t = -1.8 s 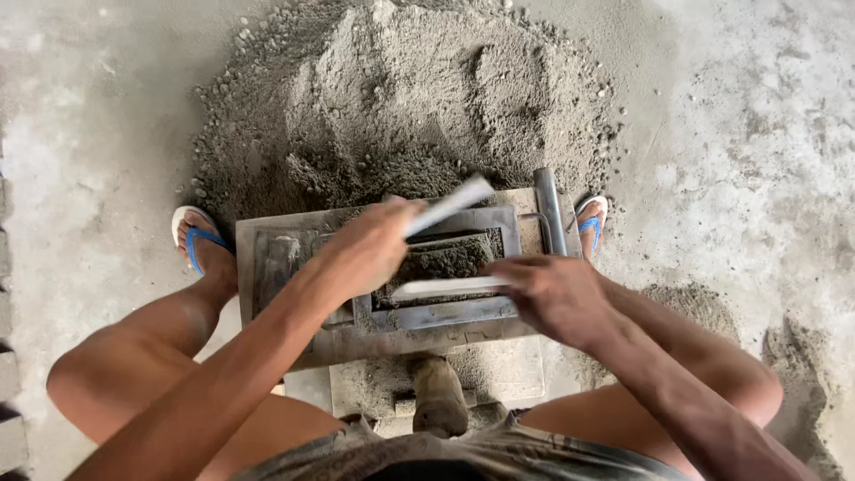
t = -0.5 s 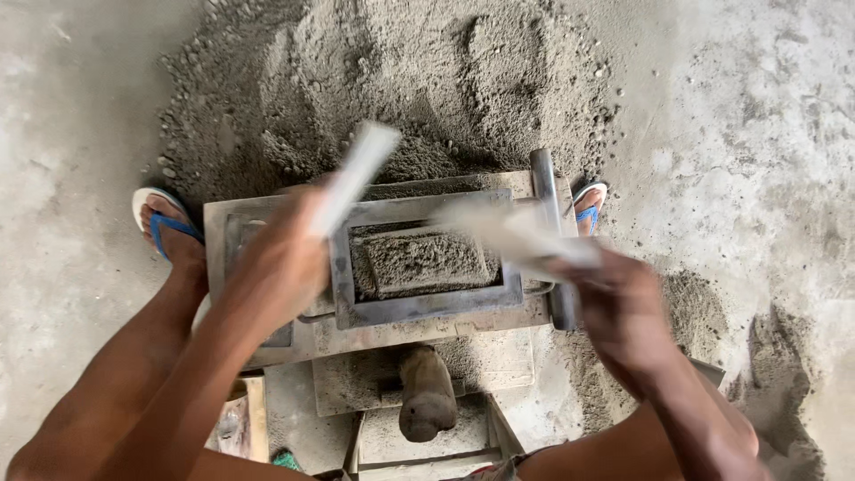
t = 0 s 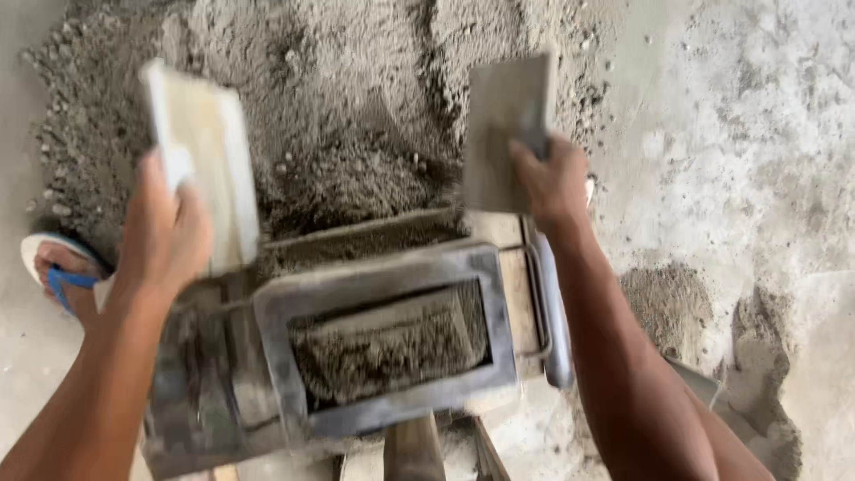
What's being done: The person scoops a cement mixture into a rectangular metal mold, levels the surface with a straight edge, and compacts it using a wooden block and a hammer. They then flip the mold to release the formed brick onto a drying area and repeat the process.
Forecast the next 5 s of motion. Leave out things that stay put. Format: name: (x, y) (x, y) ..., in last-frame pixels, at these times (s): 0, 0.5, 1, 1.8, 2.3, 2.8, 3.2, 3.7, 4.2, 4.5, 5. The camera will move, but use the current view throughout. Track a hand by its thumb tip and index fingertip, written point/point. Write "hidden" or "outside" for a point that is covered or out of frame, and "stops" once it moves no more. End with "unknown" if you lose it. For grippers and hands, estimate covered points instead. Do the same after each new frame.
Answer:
pale stained scraper plate: (203, 171) (311, 138) stops
gray-brown scraper plate: (509, 131) (427, 116) stops
wooden tamping block with handle: hidden hidden hidden outside outside outside (399, 367) (407, 379) (369, 410) (360, 398) (359, 403)
steel pipe rod: (549, 305) (549, 305) (549, 305) (549, 305) (549, 305) (549, 305) (552, 287) (772, 411) outside outside outside
left hand: (182, 184)/(173, 156) (226, 193)/(212, 207) (219, 347)/(214, 340) outside outside outside/(349, 432) (484, 405)/(440, 327) (489, 389)/(447, 334) (343, 452)/(311, 350) (337, 449)/(306, 345) (344, 443)/(305, 348)
right hand: (513, 153)/(521, 148) (496, 159)/(499, 152) (536, 287)/(526, 302) outside outside (550, 265)/(568, 256) (523, 265)/(551, 256) (763, 333)/(697, 280) outside/(459, 464) outside outside

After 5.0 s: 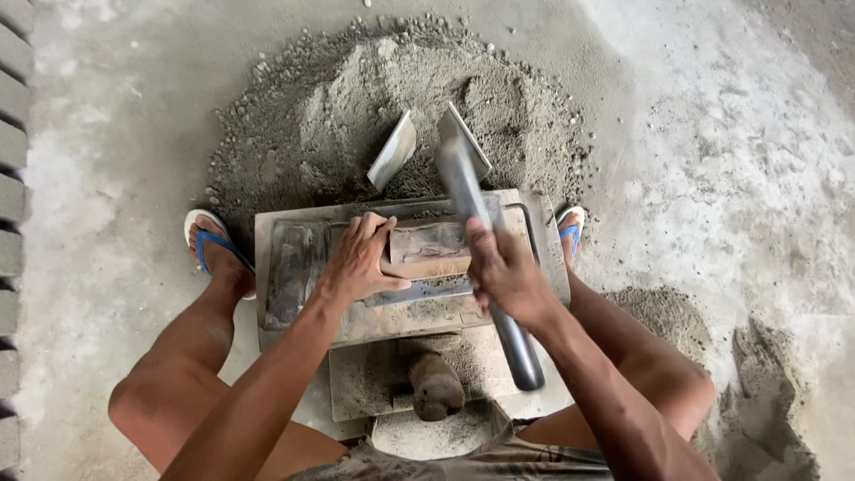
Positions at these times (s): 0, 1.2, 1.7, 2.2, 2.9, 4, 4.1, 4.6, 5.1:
wooden tamping block with handle: (422, 247) (438, 247) (441, 245) (440, 242) (151, 381) (259, 384) stops
steel pipe rod: (489, 263) (468, 259) (534, 247) (521, 235) stops
blue-gray metal scraper plate: (691, 370) (691, 370) (691, 370) (691, 370) (691, 370) (691, 370) (691, 370) (687, 392) (684, 410)
left hand: (405, 292)/(392, 228) (411, 290)/(396, 223) (467, 269)/(449, 234) (453, 229)/(453, 233) (184, 391)/(155, 374) (456, 273)/(456, 236) (474, 275)/(462, 238) (779, 297)/(764, 254) (696, 372)/(674, 360)
right hand: (469, 222)/(463, 267) (467, 277)/(464, 282) (528, 252)/(538, 276) (504, 251)/(494, 229) (145, 386)/(157, 361) (458, 228)/(460, 198) (468, 237)/(468, 205) (695, 378)/(700, 377) (680, 434)/(682, 434)

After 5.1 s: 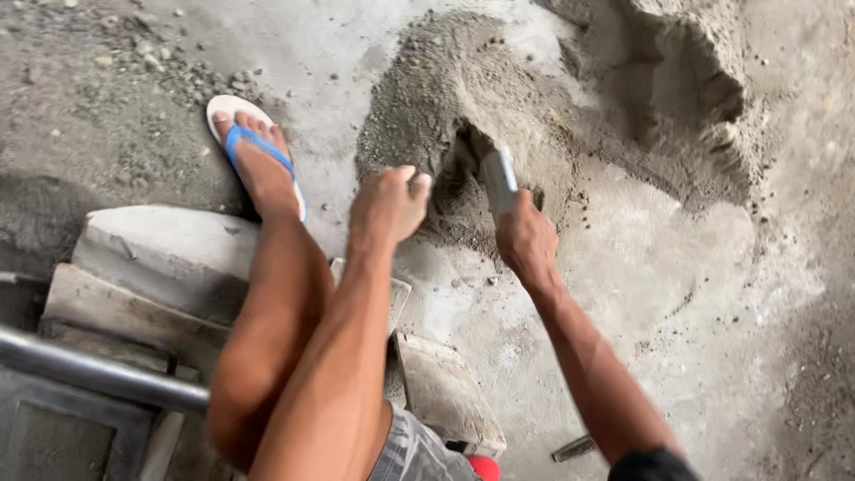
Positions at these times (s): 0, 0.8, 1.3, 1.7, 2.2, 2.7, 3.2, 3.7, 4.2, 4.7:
blue-gray metal scraper plate: (500, 183) (440, 251) (417, 151) outside outside outside outside (23, 479) outside outside
left hand: (430, 195)/(417, 189) (421, 159)/(413, 162) (109, 182)/(134, 135) outside outside outside outside outside outside outside
right hand: (508, 224)/(514, 214) (420, 248)/(437, 257) (415, 197)/(450, 184) outside outside/(8, 466) outside (16, 394)/(19, 334) (119, 412)/(130, 370) outside (22, 390)/(67, 329)

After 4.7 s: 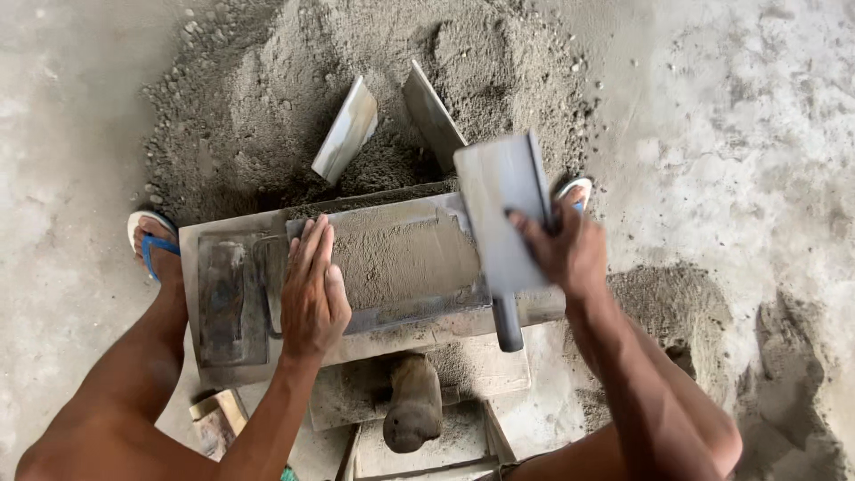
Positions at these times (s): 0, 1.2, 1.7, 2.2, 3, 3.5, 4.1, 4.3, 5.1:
steel pipe rod: (500, 281) (500, 281) (500, 281) (500, 281) (497, 258) (495, 255) (501, 271) (442, 302) (425, 322)
blue-gray metal scraper plate: (506, 212) (792, 403) hidden hidden hidden (711, 371) hidden hidden hidden
dark metal press plate with handle: (231, 299) (231, 299) (231, 299) (238, 284) (386, 271) (397, 267) (403, 259) (391, 268) (397, 264)
left hand: (334, 274)/(334, 235) (730, 342)/(719, 323) (570, 277)/(587, 261) (252, 290)/(202, 305) (399, 301)/(378, 262) (424, 297)/(407, 258) (442, 293)/(414, 244) (391, 329)/(356, 248) (378, 326)/(348, 254)
right hand: (504, 227)/(539, 227) (764, 428)/(767, 411) (706, 291)/(706, 303) (370, 305)/(359, 284) (527, 271)/(523, 278) (530, 268)/(525, 270) (487, 261)/(493, 244) (421, 314)/(426, 311) (392, 310)/(393, 329)

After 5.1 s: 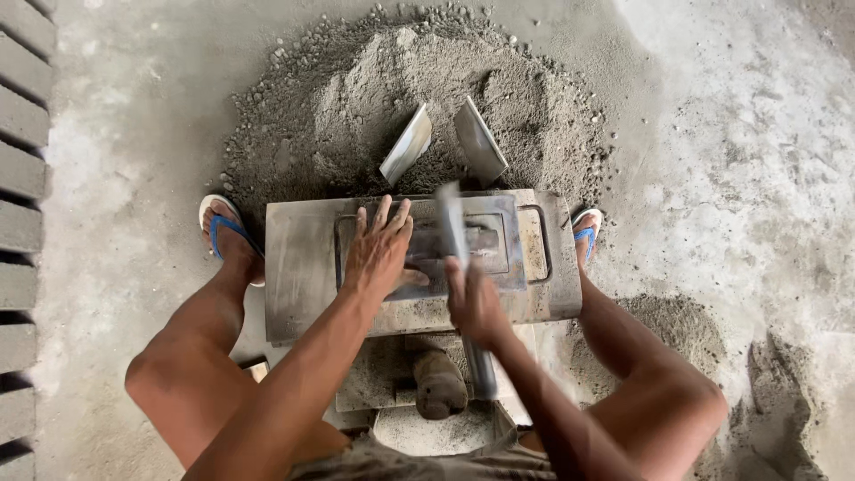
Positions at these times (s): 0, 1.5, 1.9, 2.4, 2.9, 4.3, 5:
rectangular metal mold with handles: (444, 247) (444, 247) (444, 265) (441, 290) (429, 202) (445, 361) (445, 361)
steel pipe rod: (466, 290) (540, 297) (560, 257) (554, 234) stops
dark metal press plate with handle: (444, 244) (447, 249) (447, 249) (446, 292) (431, 196) (455, 424) (475, 403)
left hand: (427, 289)/(409, 228) (403, 222)/(375, 199) (351, 217)/(353, 224) (345, 256)/(346, 275) (354, 137)/(338, 148) (371, 346)/(378, 365) (498, 441)/(483, 386)
right hand: (453, 262)/(446, 285) (543, 263)/(528, 296) (552, 254)/(569, 239) (530, 237)/(526, 242) (528, 182)/(525, 183) (557, 362)/(548, 356) (539, 418)/(526, 398)

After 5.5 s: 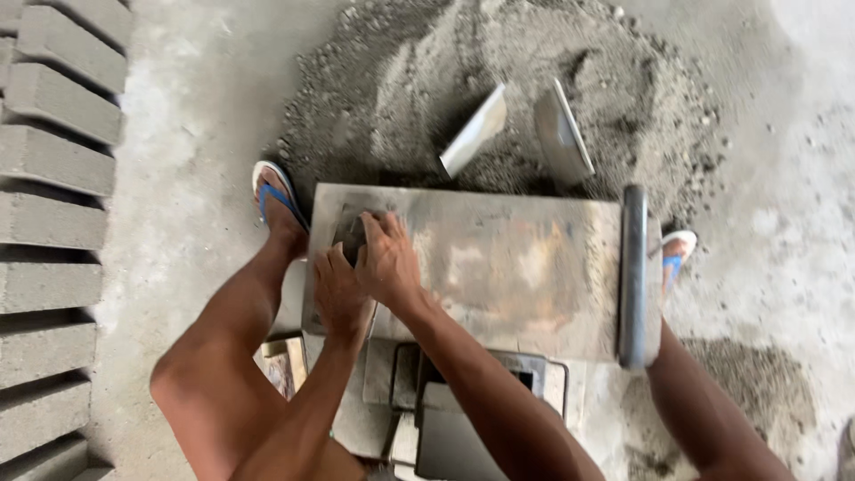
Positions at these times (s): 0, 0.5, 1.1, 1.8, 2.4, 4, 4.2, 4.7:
fresh gray cement brick: (468, 432) (468, 432) (485, 435) (290, 170) hidden outside (76, 448) (106, 423)
left hand: (374, 263)/(341, 257) (390, 315)/(374, 300) (404, 387)/(406, 385) (8, 117)/(164, 129) unknown
right hand: (370, 250)/(366, 220) (559, 351)/(549, 329) (567, 414)/(536, 416) (430, 206)/(440, 80) unknown

